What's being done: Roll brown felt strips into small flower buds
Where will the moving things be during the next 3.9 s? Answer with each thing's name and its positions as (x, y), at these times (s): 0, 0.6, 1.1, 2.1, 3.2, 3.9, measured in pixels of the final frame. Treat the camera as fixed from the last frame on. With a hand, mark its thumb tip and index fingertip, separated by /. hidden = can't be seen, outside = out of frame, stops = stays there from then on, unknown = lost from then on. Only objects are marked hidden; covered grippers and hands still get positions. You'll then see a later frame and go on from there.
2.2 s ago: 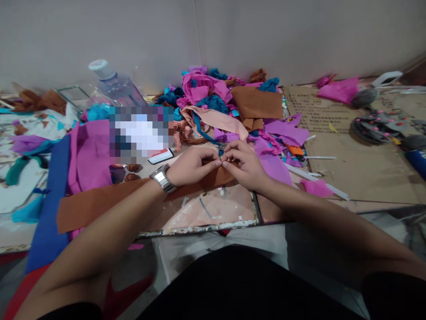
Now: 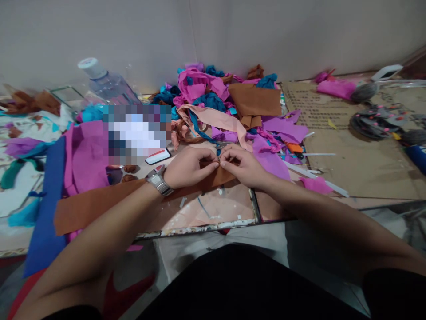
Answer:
long brown felt strip: (181, 193) (172, 191) stops

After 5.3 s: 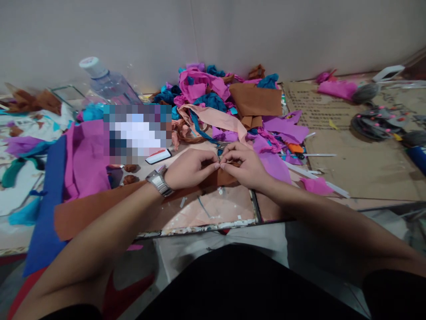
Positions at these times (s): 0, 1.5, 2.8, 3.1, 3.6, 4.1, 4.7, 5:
long brown felt strip: (180, 193) (129, 190) (130, 189) (129, 189) (129, 189) (166, 184) (162, 183) (169, 194)
left hand: (220, 166)/(217, 169) (218, 167)/(218, 168) (218, 171)/(214, 173) (217, 172)/(214, 173) (219, 167)/(217, 171) (206, 158)/(202, 163) (203, 161)/(199, 162) (219, 174)/(216, 173)
right hand: (222, 164)/(222, 166) (224, 162)/(225, 166) (221, 165)/(223, 168) (221, 165)/(223, 169) (222, 163)/(223, 167) (226, 158)/(228, 161) (233, 154)/(234, 156) (222, 168)/(223, 170)

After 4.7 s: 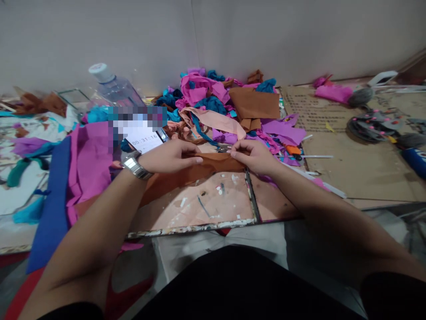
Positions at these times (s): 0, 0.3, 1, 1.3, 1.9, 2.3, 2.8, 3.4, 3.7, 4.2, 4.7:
long brown felt strip: (163, 183) (170, 193) (164, 188) (163, 187) (172, 192) (172, 192) (170, 190) (174, 193) (132, 187) stops
left hand: (203, 161)/(200, 163) (218, 175)/(216, 174) (209, 168)/(199, 173) (208, 166)/(199, 172) (218, 169)/(214, 175) (216, 168)/(211, 173) (215, 166)/(209, 170) (220, 167)/(220, 166) (221, 168)/(220, 170) (220, 166)/(218, 169) (220, 164)/(217, 170)
right hand: (232, 155)/(233, 157) (222, 168)/(223, 171) (229, 153)/(222, 161) (225, 167)/(222, 160) (223, 167)/(220, 165) (222, 167)/(220, 166) (226, 166)/(224, 159) (224, 163)/(223, 162) (223, 163)/(224, 164) (224, 163)/(224, 167) (226, 164)/(227, 168)

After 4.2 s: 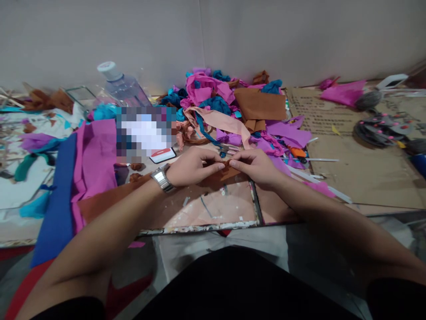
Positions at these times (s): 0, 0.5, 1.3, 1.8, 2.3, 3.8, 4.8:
long brown felt strip: (136, 185) (137, 185) (174, 190) (174, 190) (172, 189) (175, 191) (172, 188)
left hand: (224, 166)/(221, 170) (224, 165)/(221, 170) (225, 166)/(221, 170) (224, 162)/(220, 167) (223, 158)/(217, 163) (226, 164)/(223, 166) (215, 165)/(213, 167)
right hand: (229, 164)/(228, 167) (230, 164)/(231, 169) (232, 162)/(232, 164) (229, 165)/(229, 165) (229, 169)/(226, 165) (229, 169)/(228, 167) (233, 160)/(231, 150)

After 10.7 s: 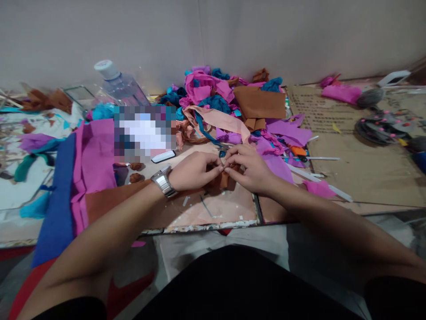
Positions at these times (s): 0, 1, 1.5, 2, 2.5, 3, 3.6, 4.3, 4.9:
long brown felt strip: (181, 195) (139, 189) (138, 189) (172, 184) (166, 182) (178, 186) (166, 165) (163, 164) (149, 167)
left hand: (223, 170)/(222, 173) (223, 169)/(225, 169) (223, 172)/(223, 171) (211, 160)/(209, 164) (197, 159)/(199, 160) unknown
right hand: (227, 169)/(226, 170) (228, 166)/(229, 170) (229, 167)/(230, 171) (235, 157)/(237, 161) (238, 154)/(241, 158) (242, 150)/(245, 155) (232, 153)/(234, 158) (228, 159)/(229, 162) (222, 159)/(223, 160)

